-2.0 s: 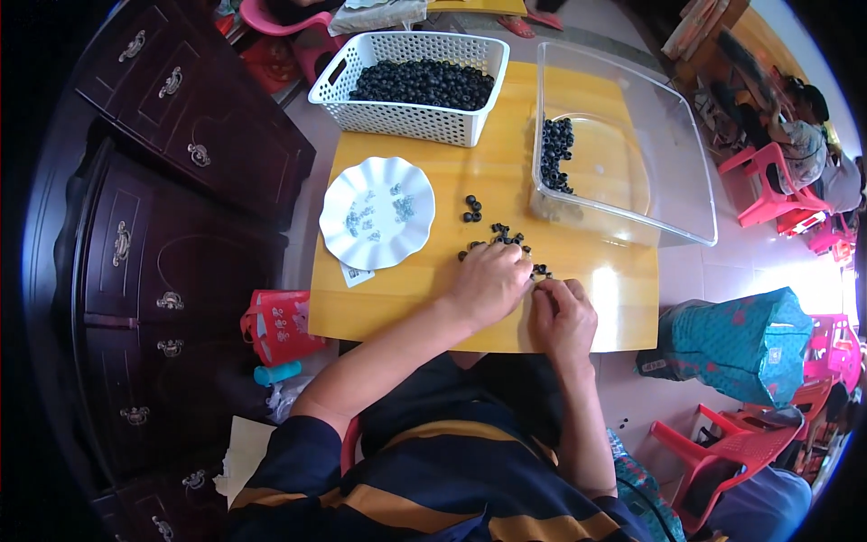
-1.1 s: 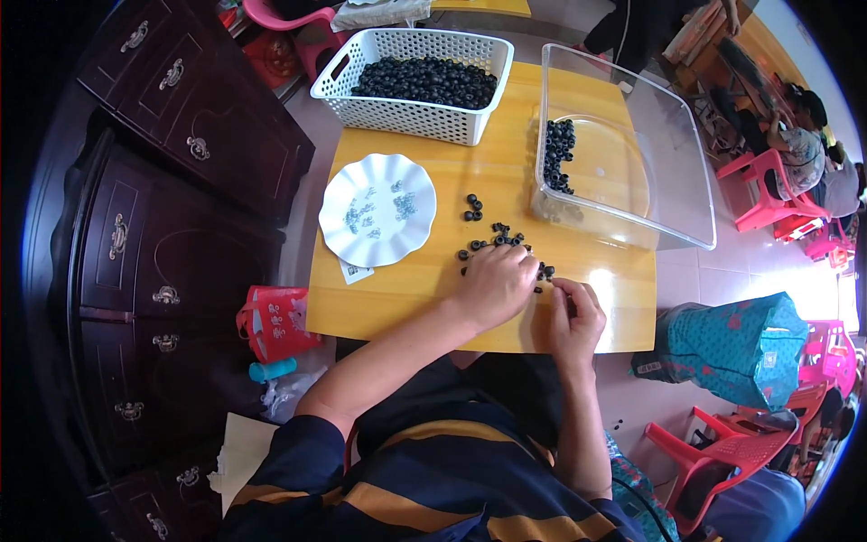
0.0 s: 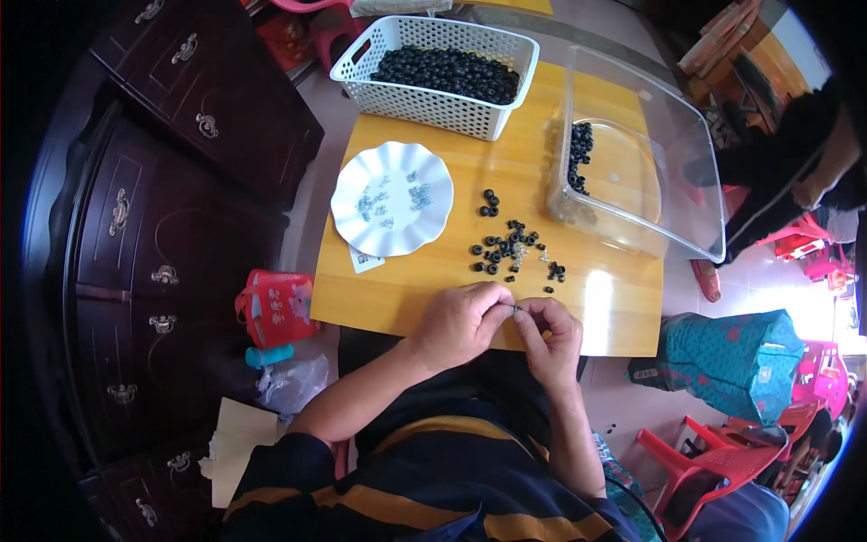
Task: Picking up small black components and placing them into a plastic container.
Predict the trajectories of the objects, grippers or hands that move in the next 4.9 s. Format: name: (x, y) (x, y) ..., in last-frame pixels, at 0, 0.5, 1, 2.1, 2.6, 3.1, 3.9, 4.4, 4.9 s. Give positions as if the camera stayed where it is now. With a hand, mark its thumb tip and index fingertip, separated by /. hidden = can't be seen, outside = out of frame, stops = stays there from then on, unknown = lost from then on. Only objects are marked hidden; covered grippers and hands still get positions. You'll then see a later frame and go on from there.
small metal spring: (515, 308) (511, 311) (507, 311) (517, 290) (509, 287) (508, 285) (469, 278) (458, 278) (458, 278)
left hand: (508, 308)/(506, 306) (508, 314)/(506, 310) (502, 312)/(497, 312) (512, 290)/(510, 286) (504, 287)/(502, 284) (506, 284)/(507, 286) (468, 280)/(465, 283) (454, 282)/(450, 281) (454, 280)/(450, 281)
right hand: (519, 317)/(522, 313) (519, 314)/(513, 315) (511, 317)/(509, 316) (519, 299)/(515, 300) (510, 306)/(514, 304) (516, 300)/(517, 301) (536, 289)/(539, 284) (486, 272)/(487, 256) (489, 268)/(490, 257)

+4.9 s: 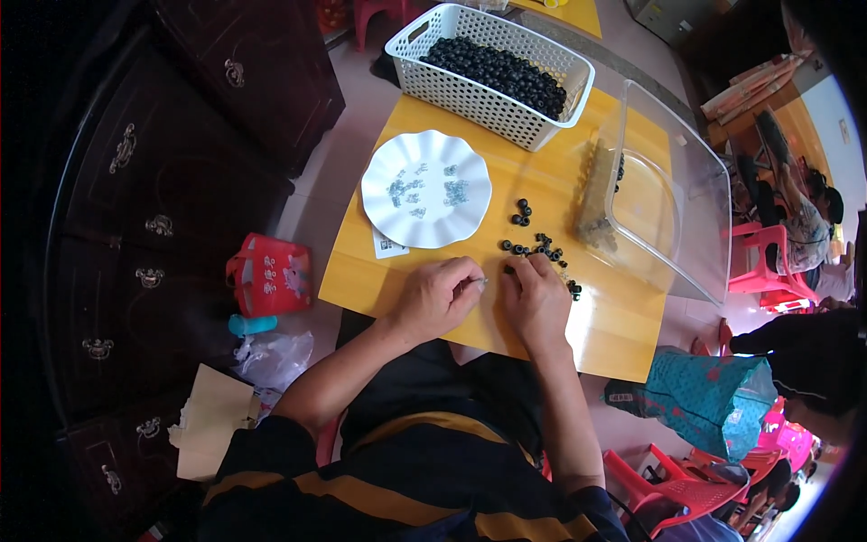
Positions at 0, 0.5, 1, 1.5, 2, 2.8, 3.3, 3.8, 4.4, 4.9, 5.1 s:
round black plastic shell: (509, 270) (518, 294) (517, 307) (520, 310) (513, 325) (545, 314) (545, 308) (535, 317) stops
small black plastic plunger: hidden hidden hidden hidden hidden hidden (502, 282) (524, 314) hidden hidden hidden
left hand: (477, 282)/(472, 282) (489, 288)/(484, 285) (505, 313)/(499, 307) (509, 313)/(501, 310) (500, 321)/(496, 313) (509, 269)/(511, 262) (500, 286)/(503, 279) (525, 327)/(521, 313) (520, 328)/(523, 314) (516, 319)/(527, 312) (514, 318)/(527, 312)
right hand: (509, 275)/(512, 265) (515, 302)/(516, 289) (518, 316)/(517, 297) (521, 317)/(520, 309) (515, 326)/(511, 314) (546, 315)/(538, 305) (548, 311)/(540, 299) (538, 320)/(532, 309) stops

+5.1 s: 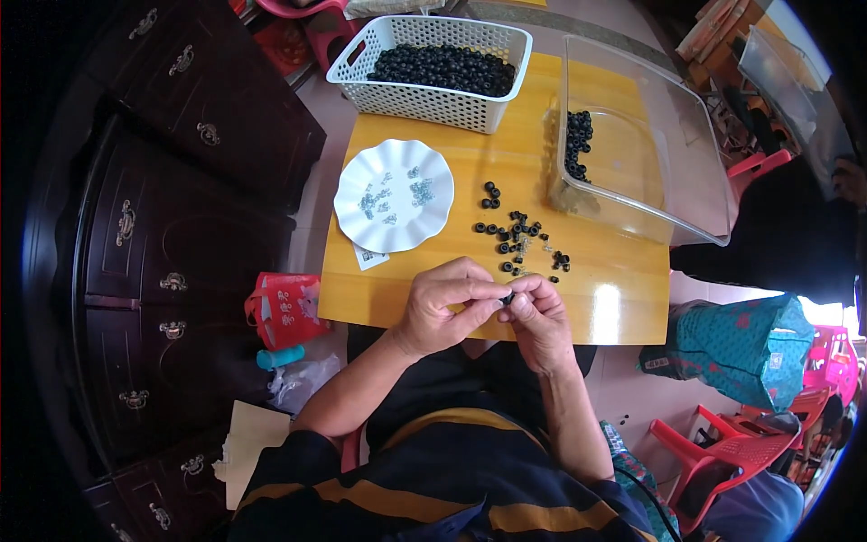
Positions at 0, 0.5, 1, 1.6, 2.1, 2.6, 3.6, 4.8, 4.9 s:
round black plastic shell: (508, 298) (506, 299) (503, 301) (498, 293) (502, 289) (499, 287) (495, 290) (488, 318) (488, 319)
small black plastic plunger: hidden hidden (496, 300) (481, 281) (490, 280) (486, 278) (486, 290) hidden hidden
left hand: (494, 301)/(504, 293) (492, 303)/(496, 294) (497, 312)/(498, 297) (478, 289)/(478, 282) (487, 288)/(489, 277) (482, 287)/(484, 276) (479, 296)/(478, 288) (483, 335)/(495, 315) (483, 335)/(495, 315)
right hand: (519, 298)/(511, 289) (517, 298)/(510, 292) (517, 300)/(506, 292) (510, 293)/(502, 286) (512, 289)/(503, 284) (511, 287)/(502, 284) (505, 293)/(500, 283) (498, 318)/(510, 299) (497, 318)/(511, 304)

